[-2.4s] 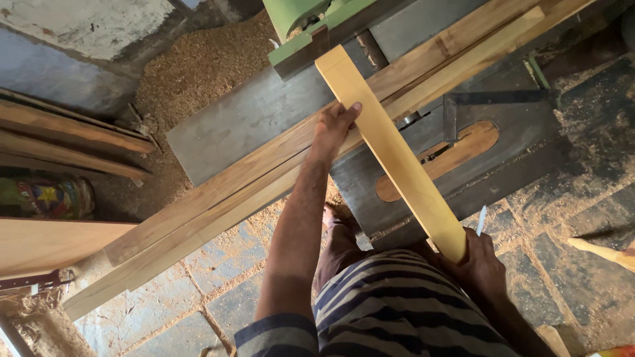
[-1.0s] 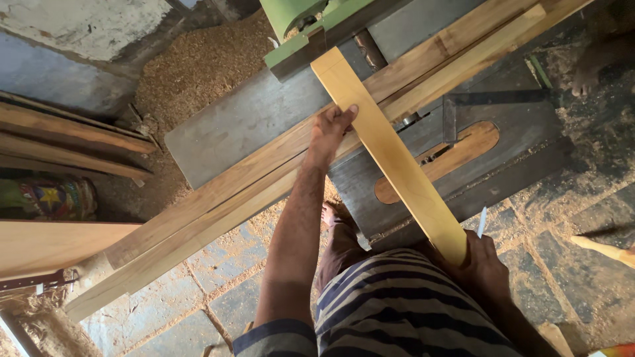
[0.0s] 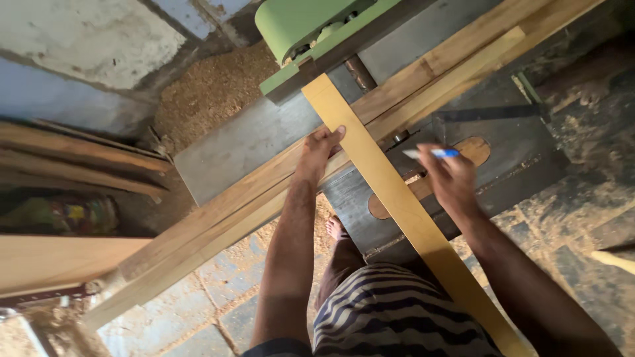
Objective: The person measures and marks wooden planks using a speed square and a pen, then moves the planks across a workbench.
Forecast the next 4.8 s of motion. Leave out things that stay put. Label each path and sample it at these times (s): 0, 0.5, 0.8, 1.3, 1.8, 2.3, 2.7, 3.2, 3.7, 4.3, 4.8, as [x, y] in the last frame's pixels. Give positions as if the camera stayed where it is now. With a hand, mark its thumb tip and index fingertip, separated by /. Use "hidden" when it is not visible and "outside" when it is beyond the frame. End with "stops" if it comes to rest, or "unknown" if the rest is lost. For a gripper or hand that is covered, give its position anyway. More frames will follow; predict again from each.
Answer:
short yellow wooden plank: [417, 224] [413, 216] [414, 216] [405, 209] [305, 230] [412, 229] [472, 213] [474, 221] stops
white and blue pen: [432, 154] [386, 133] [383, 128] [390, 174] [397, 224] [425, 209] [490, 193] [518, 122] [517, 151] [436, 150] [415, 129]
dark metal try square: [471, 114] [471, 114] [471, 114] [471, 114] [471, 114] [471, 114] [471, 114] [486, 130] [482, 145] [379, 123] [364, 98]
long pale wooden strip: [337, 161] [337, 161] [337, 161] [337, 161] [337, 161] [337, 161] [337, 161] [345, 166] [361, 157] [362, 147] [359, 129]
left hand: [342, 131]/[340, 144] [331, 126]/[334, 132] [334, 124]/[334, 134] [322, 121]/[320, 130] [154, 225]/[160, 211] [279, 297]/[286, 289] [344, 284]/[355, 294] [349, 173]/[322, 164] [351, 152]/[345, 150] [363, 145]/[352, 138] [363, 144]/[353, 133]
right hand: [425, 156]/[421, 148] [376, 134]/[375, 126] [375, 129]/[373, 122] [436, 246]/[439, 233] [385, 263]/[377, 214] [440, 233]/[413, 207] [501, 221]/[480, 194] [510, 132]/[512, 119] [502, 168]/[504, 149] [428, 162]/[427, 155] [401, 131]/[400, 123]

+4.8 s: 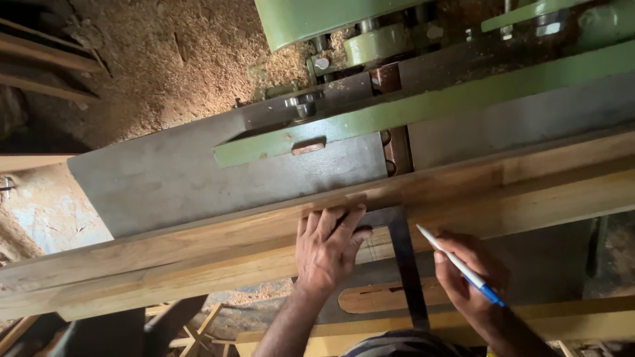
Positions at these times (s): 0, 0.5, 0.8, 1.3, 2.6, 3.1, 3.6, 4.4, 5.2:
white and blue pen: [459, 265] [444, 264] [434, 277] [442, 236] [533, 294] [525, 282] [524, 285] [433, 319] [434, 306]
dark metal try square: [405, 250] [402, 248] [401, 258] [399, 282] [484, 322] [479, 298] [480, 292] [408, 315] [382, 284]
long pale wooden strip: [372, 241] [372, 242] [372, 247] [368, 254] [352, 235] [366, 264] [369, 251] [363, 276] [356, 261]
left hand: [371, 235]/[361, 207] [371, 239]/[360, 206] [369, 239]/[358, 209] [369, 243]/[359, 213] [313, 262]/[293, 225] [325, 293]/[310, 251] [318, 274]/[311, 240] [367, 269]/[351, 236] [347, 259]/[336, 229]
right hand: [436, 247]/[442, 236] [422, 250]/[429, 237] [420, 267]/[424, 254] [427, 238]/[431, 227] [506, 303]/[521, 279] [505, 289]/[517, 273] [499, 295]/[513, 275] [410, 321]/[425, 297] [414, 287]/[423, 276]

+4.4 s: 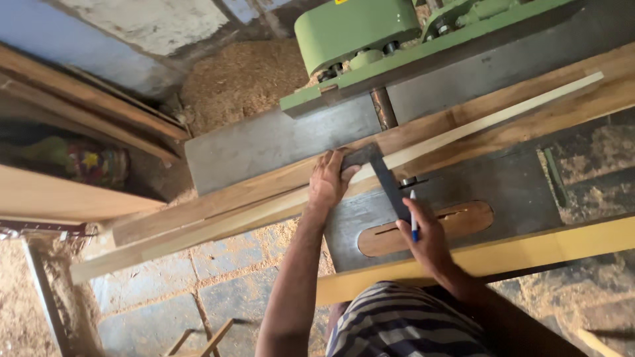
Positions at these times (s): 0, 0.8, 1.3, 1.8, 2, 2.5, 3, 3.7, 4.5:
white and blue pen: [414, 216] [406, 184] [394, 181] [429, 178] [428, 171] [422, 163] [426, 174] [474, 211] [437, 173]
dark metal try square: [386, 178] [377, 192] [377, 188] [387, 188] [401, 186] [406, 182] [408, 187] [377, 215] [389, 208]
long pale wooden strip: [359, 175] [355, 168] [355, 166] [364, 164] [376, 161] [379, 158] [383, 161] [356, 181] [348, 174]
left hand: [361, 168]/[350, 151] [349, 170]/[341, 153] [351, 168]/[343, 150] [359, 164]/[351, 149] [371, 161]/[364, 145] [377, 159]/[369, 141] [376, 163]/[368, 142] [344, 226]/[328, 213] [338, 190]/[315, 162]
right hand: [399, 221]/[406, 200] [393, 181]/[397, 171] [384, 181]/[386, 168] [416, 174]/[421, 166] [416, 166]/[420, 157] [411, 161]/[413, 150] [417, 172]/[418, 161] [449, 204]/[452, 198] [420, 178]/[419, 172]

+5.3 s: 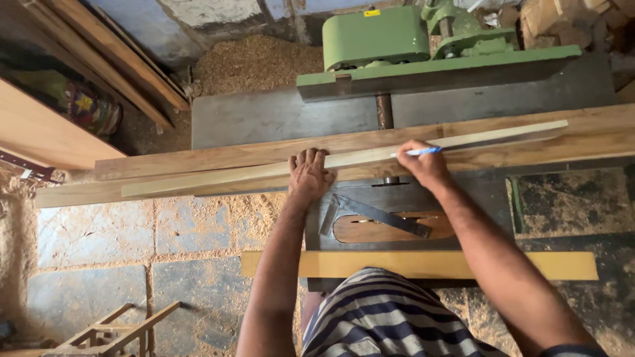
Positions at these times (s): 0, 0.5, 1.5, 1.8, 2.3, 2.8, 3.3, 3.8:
short yellow wooden plank: [419, 265] [419, 265] [419, 265] [419, 265] [419, 265] [419, 265] [433, 268] [441, 266]
white and blue pen: [418, 152] [572, 164] [571, 159] [529, 157] [396, 161] [450, 205] [458, 268] [468, 265]
long pale wooden strip: [345, 160] [353, 173] [355, 164] [349, 170] [339, 167] [345, 171] stops
left hand: [331, 172]/[326, 153] [329, 189]/[325, 157] [314, 182]/[311, 153] [318, 179]/[310, 160] [313, 176]/[309, 160] [318, 202]/[312, 185] [335, 281]/[335, 245] [345, 279]/[341, 246]
right hand: [399, 154]/[400, 153] [561, 149]/[571, 146] [550, 149]/[561, 141] [515, 147]/[506, 150] [381, 162]/[382, 160] [433, 196]/[428, 189] [443, 287]/[448, 252] [449, 281]/[456, 248]

